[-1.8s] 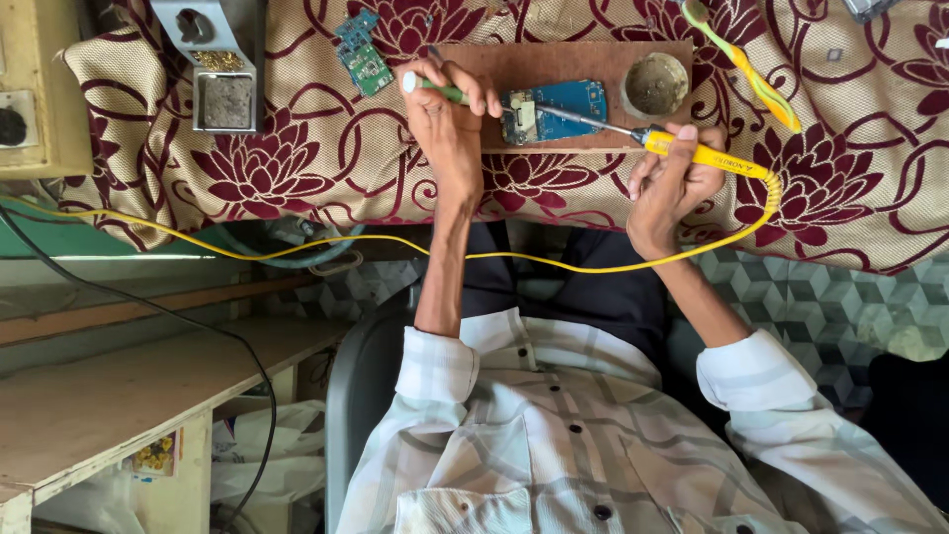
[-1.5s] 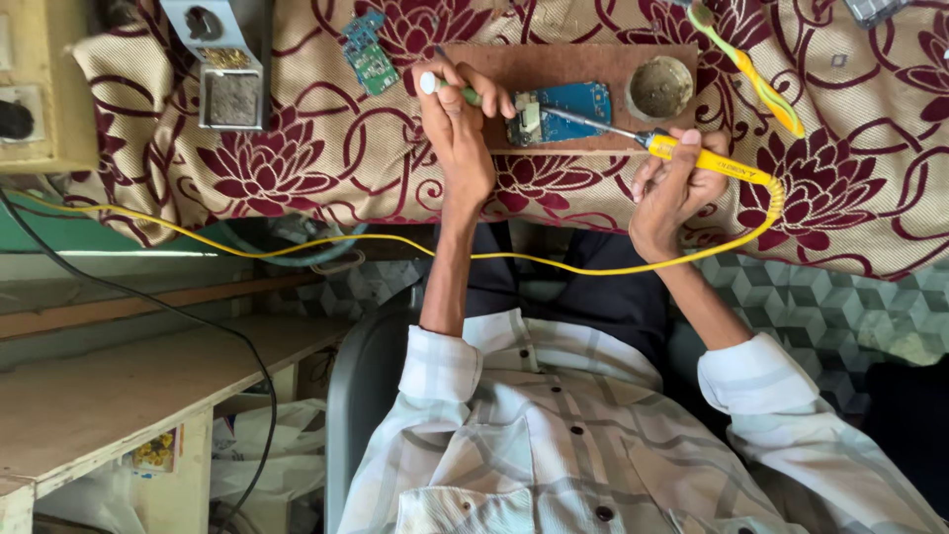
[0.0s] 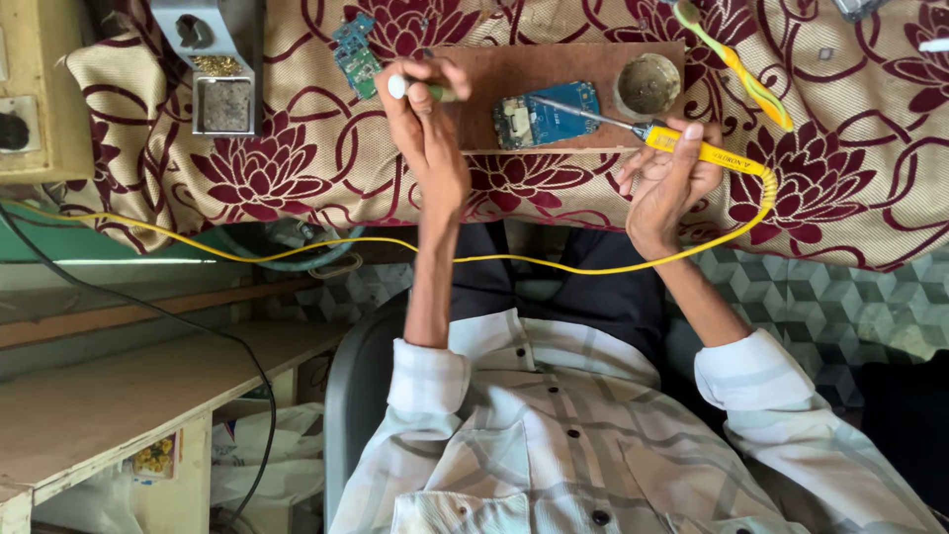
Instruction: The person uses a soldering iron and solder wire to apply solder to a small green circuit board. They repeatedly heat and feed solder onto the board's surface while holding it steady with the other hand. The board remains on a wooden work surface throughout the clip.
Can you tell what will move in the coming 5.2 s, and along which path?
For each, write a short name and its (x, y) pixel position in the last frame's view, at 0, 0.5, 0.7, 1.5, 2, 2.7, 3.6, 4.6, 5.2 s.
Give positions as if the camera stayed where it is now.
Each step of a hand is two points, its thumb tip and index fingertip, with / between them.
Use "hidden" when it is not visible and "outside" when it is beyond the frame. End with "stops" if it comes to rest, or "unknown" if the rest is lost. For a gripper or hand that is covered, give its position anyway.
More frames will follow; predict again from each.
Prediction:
yellow soldering iron: (663, 139) (741, 149) (761, 159) (766, 185) (744, 184) (730, 193) (697, 195) (675, 155) (674, 157)
green screwdriver with white cap: (430, 92) (488, 120) (495, 127) (508, 135) hidden hidden (507, 138) (476, 50) (483, 60)
large blue phone circuit board: (547, 116) (551, 110) (540, 100) (537, 113) (521, 131) (316, 82) (305, 94) stops
small green circuit board: (362, 71) (362, 71) (362, 71) (362, 71) (362, 71) (362, 71) (526, 111) stops
left hand: (410, 81)/(431, 64) (490, 125)/(502, 89) (503, 129)/(483, 115) (521, 138)/(511, 97) (498, 158)/(514, 118) (355, 89)/(356, 47) (505, 146)/(504, 86) (460, 30)/(476, 29) (466, 30)/(483, 33)
right hand: (700, 132)/(671, 129) (798, 154)/(762, 134) (821, 164)/(782, 146) (821, 209)/(780, 177) (782, 211)/(759, 181) (750, 216)/(748, 183) (698, 213)/(711, 191) (710, 156)/(687, 143) (708, 156)/(686, 146)

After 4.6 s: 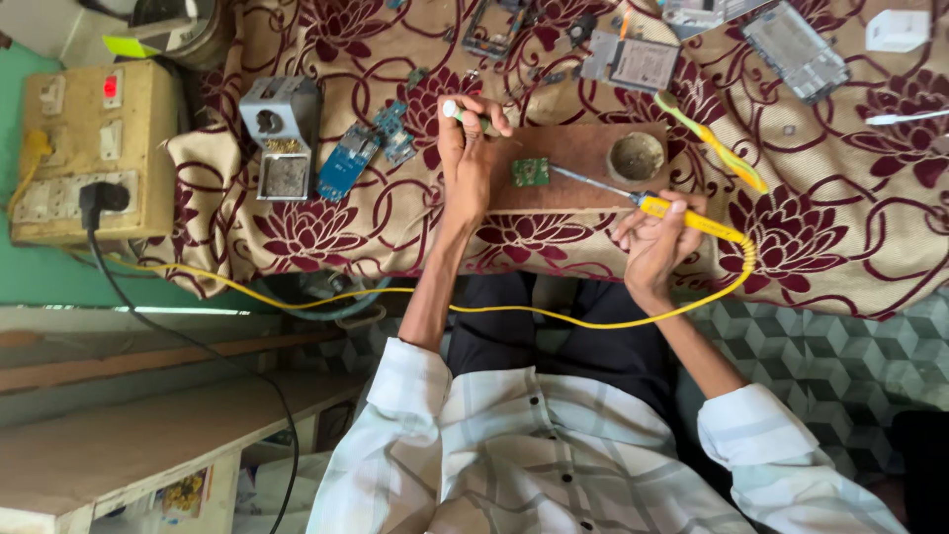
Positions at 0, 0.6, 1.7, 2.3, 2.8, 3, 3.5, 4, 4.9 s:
green screwdriver with white cap: (482, 125) (488, 132) (482, 137) (484, 156) (481, 160) (477, 157) (484, 158) (482, 154) (472, 155)
small green circuit board: (531, 172) (531, 172) (531, 172) (534, 176) (528, 175) (521, 174) (525, 174) (525, 177) (510, 178)
left hand: (469, 110)/(482, 110) (474, 110)/(488, 112) (465, 117)/(483, 118) (471, 137)/(485, 132) (467, 140)/(478, 121) (466, 139)/(470, 108) (471, 142)/(479, 108) (467, 141)/(482, 115) (468, 145)/(463, 101)

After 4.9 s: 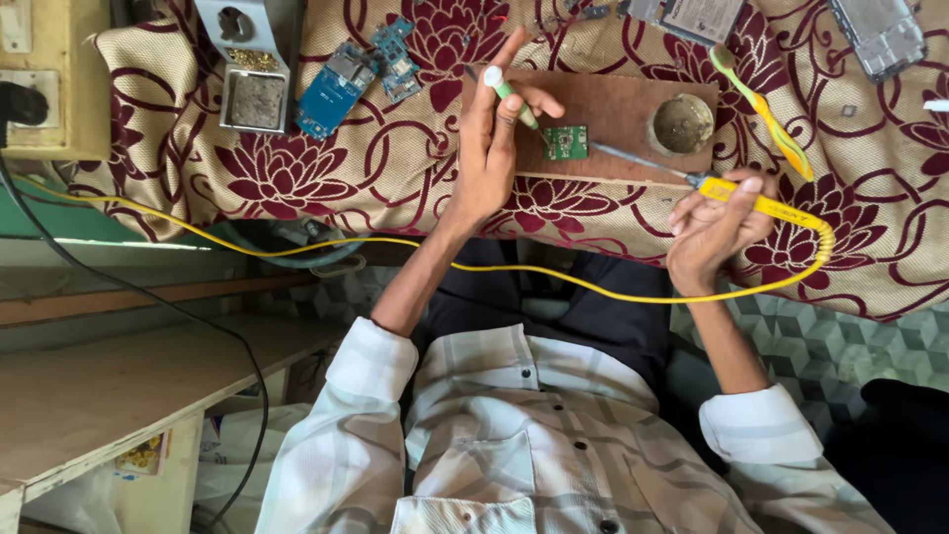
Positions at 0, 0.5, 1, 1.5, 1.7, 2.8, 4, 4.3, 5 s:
yellow soldering iron: (715, 187) (713, 189) (723, 190) (715, 190) (714, 196) (688, 116) (839, 161) (805, 162) (778, 180)
right hand: (759, 188)/(733, 180) (756, 188)/(729, 184) (766, 192)/(739, 188) (755, 187)/(732, 190) (757, 187)/(735, 194) (680, 102)/(702, 138) (895, 143)/(867, 171) (851, 142)/(831, 167) (836, 189)/(793, 179)

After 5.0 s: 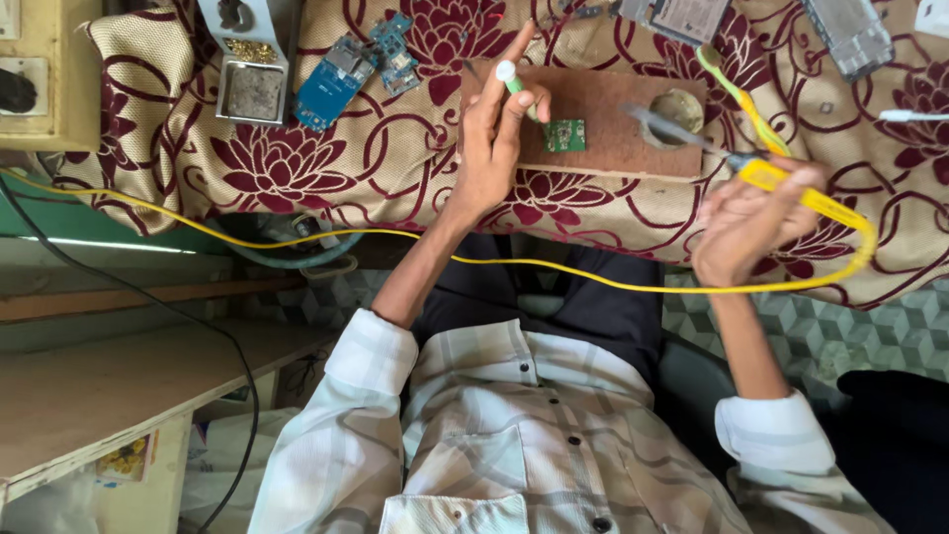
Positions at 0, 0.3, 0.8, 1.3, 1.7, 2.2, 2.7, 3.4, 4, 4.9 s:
yellow soldering iron: (761, 174) (714, 180) (705, 185) (708, 184) (707, 181) (704, 184) (704, 188) (698, 192) (701, 171) (699, 147)
right hand: (816, 181)/(775, 172) (760, 175)/(734, 172) (744, 182)/(714, 177) (745, 181)/(719, 177) (745, 177)/(720, 175) (741, 181)/(720, 179) (742, 183)/(719, 182) (731, 183)/(718, 195) (731, 150)/(720, 175) (718, 139)/(719, 153)

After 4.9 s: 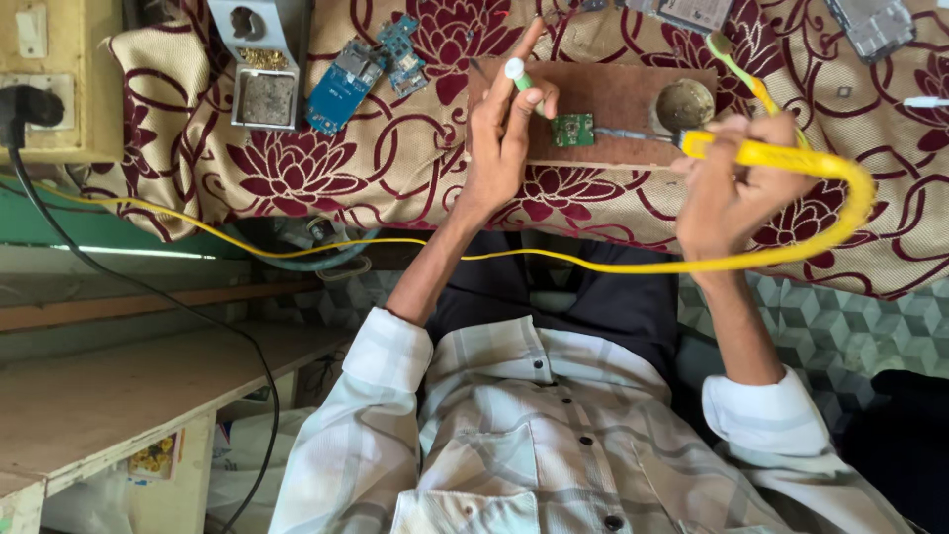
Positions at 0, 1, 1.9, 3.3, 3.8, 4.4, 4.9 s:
yellow soldering iron: (707, 145) (718, 184) (715, 185) (677, 157) (686, 149) (696, 114) (683, 93)
left hand: (534, 90)/(531, 27) (539, 92)/(537, 33) (533, 91)/(532, 30) (540, 94)/(541, 38) (542, 97)/(544, 43) stops
right hand: (727, 137)/(728, 151) (760, 181)/(737, 177) (751, 177)/(732, 183) (697, 150)/(703, 185) (670, 137)/(682, 172) (680, 103)/(706, 142) (686, 61)/(704, 90)

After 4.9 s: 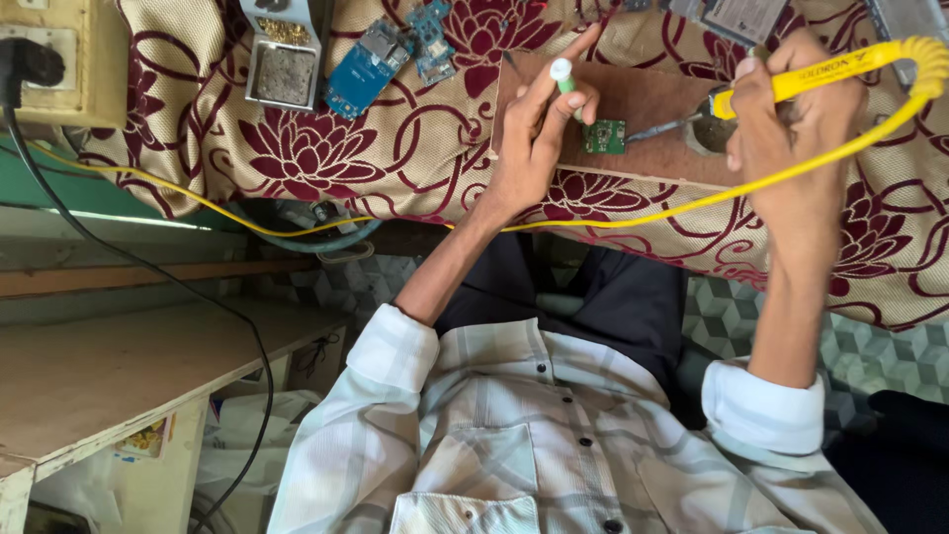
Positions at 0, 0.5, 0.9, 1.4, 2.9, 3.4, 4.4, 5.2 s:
yellow soldering iron: (734, 101) (740, 121) (744, 145) (811, 186) (802, 225) (743, 241) (741, 229) (749, 206)
green screwdriver with white cap: (568, 90) (573, 94) (568, 94) (565, 96) (579, 108) (526, 70) (561, 59) (562, 74)
small green circuit board: (605, 136) (605, 136) (605, 136) (605, 136) (631, 148) (655, 145) stops
left hand: (573, 95)/(583, 39) (583, 96)/(591, 41) (573, 91)/(582, 35) (574, 92)/(584, 37) (582, 111)/(598, 100) (522, 69)/(528, 50) (559, 54)/(574, 35) (560, 63)/(571, 41)
right hand: (742, 66)/(757, 99) (755, 90)/(772, 101) (769, 112)/(763, 147) (865, 177)/(827, 191) (831, 246)/(814, 223) (760, 262)/(752, 233) (745, 255)/(756, 230) (790, 224)/(766, 199)

